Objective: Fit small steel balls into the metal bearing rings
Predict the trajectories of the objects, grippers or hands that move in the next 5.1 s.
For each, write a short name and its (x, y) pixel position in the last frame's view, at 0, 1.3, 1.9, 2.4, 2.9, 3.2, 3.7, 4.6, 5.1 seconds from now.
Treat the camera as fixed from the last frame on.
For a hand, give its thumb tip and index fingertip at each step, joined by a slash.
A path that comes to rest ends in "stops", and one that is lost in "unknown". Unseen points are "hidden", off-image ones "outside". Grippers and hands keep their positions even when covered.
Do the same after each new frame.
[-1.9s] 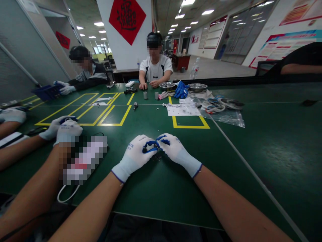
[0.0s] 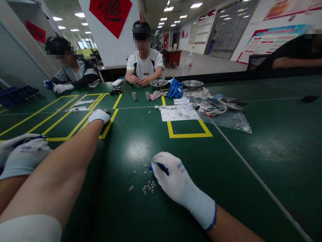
right hand: (150, 163)/(151, 172) (157, 160)/(155, 156) (158, 160)/(156, 158) (155, 163)/(155, 161) (154, 165)/(153, 164) (157, 163)/(154, 160) (156, 161)/(155, 158) (156, 163)/(153, 159) (157, 162)/(155, 161)

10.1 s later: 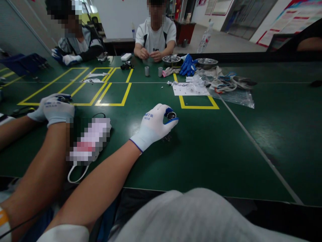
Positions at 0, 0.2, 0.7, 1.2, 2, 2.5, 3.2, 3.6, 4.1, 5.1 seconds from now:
metal bearing ring housing with dark stem: (171, 116) (171, 116) (164, 107) (173, 114) (171, 114) (170, 114) (172, 112) (172, 115) stops
left hand: (177, 120)/(171, 114) (176, 120)/(170, 114) (167, 111)/(162, 104) (163, 124)/(160, 125) (154, 135)/(148, 134) (150, 140)/(147, 138) (162, 113)/(163, 109) (168, 116)/(167, 113) (171, 118)/(167, 120) (169, 118)/(167, 115)

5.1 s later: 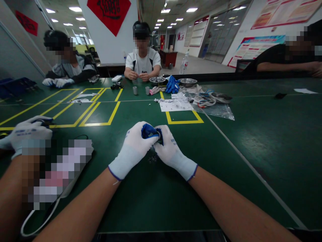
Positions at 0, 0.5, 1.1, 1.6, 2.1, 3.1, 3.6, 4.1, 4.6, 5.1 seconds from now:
metal bearing ring housing with dark stem: (158, 135) (161, 132) (163, 132) (167, 134) (169, 133) (153, 124) (132, 126) (128, 127) (127, 125) (126, 123)
left hand: (156, 136)/(153, 133) (160, 137)/(159, 124) (163, 140)/(164, 129) (166, 142)/(166, 132) (166, 142)/(169, 129) (153, 130)/(152, 119) (132, 131)/(131, 125) (127, 130)/(127, 126) (130, 129)/(127, 124) (137, 132)/(128, 128)
right hand: (154, 140)/(152, 133) (154, 137)/(159, 121) (156, 137)/(160, 116) (158, 137)/(162, 117) (161, 138)/(171, 115) (152, 140)/(161, 117) (149, 141)/(153, 126) (146, 144)/(149, 133) (147, 144)/(148, 135) (149, 140)/(149, 135)

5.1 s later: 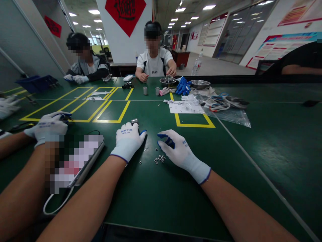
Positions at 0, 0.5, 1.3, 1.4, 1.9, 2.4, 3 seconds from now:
metal bearing ring housing with dark stem: (134, 122) (135, 115) (139, 111) (138, 112) (130, 117) (130, 115) (128, 103)
left hand: (145, 132)/(136, 127) (142, 125)/(135, 121) (138, 115)/(139, 110) (133, 117)/(134, 112) (135, 128)/(131, 125) (139, 121)/(133, 118) (135, 105)/(129, 104)
right hand: (157, 141)/(157, 136) (157, 143)/(155, 140) (159, 139)/(157, 139) (159, 139)/(157, 139) (159, 138)/(156, 139) (158, 139)/(156, 139) (157, 142)/(156, 143)

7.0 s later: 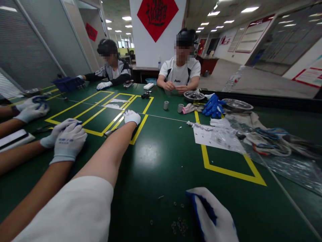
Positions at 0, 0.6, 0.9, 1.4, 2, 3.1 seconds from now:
small metal screw: (161, 197) (161, 197) hidden hidden hidden (192, 184)
left hand: (137, 113)/(131, 111) (162, 139)/(155, 130) (170, 158)/(166, 147) (169, 195)/(177, 183) (157, 155)/(165, 157) (177, 179)/(185, 178)
right hand: (193, 192)/(187, 193) (194, 187)/(185, 184) (197, 183)/(185, 180) (202, 177)/(191, 166) (163, 195)/(160, 185) (191, 176)/(191, 173)

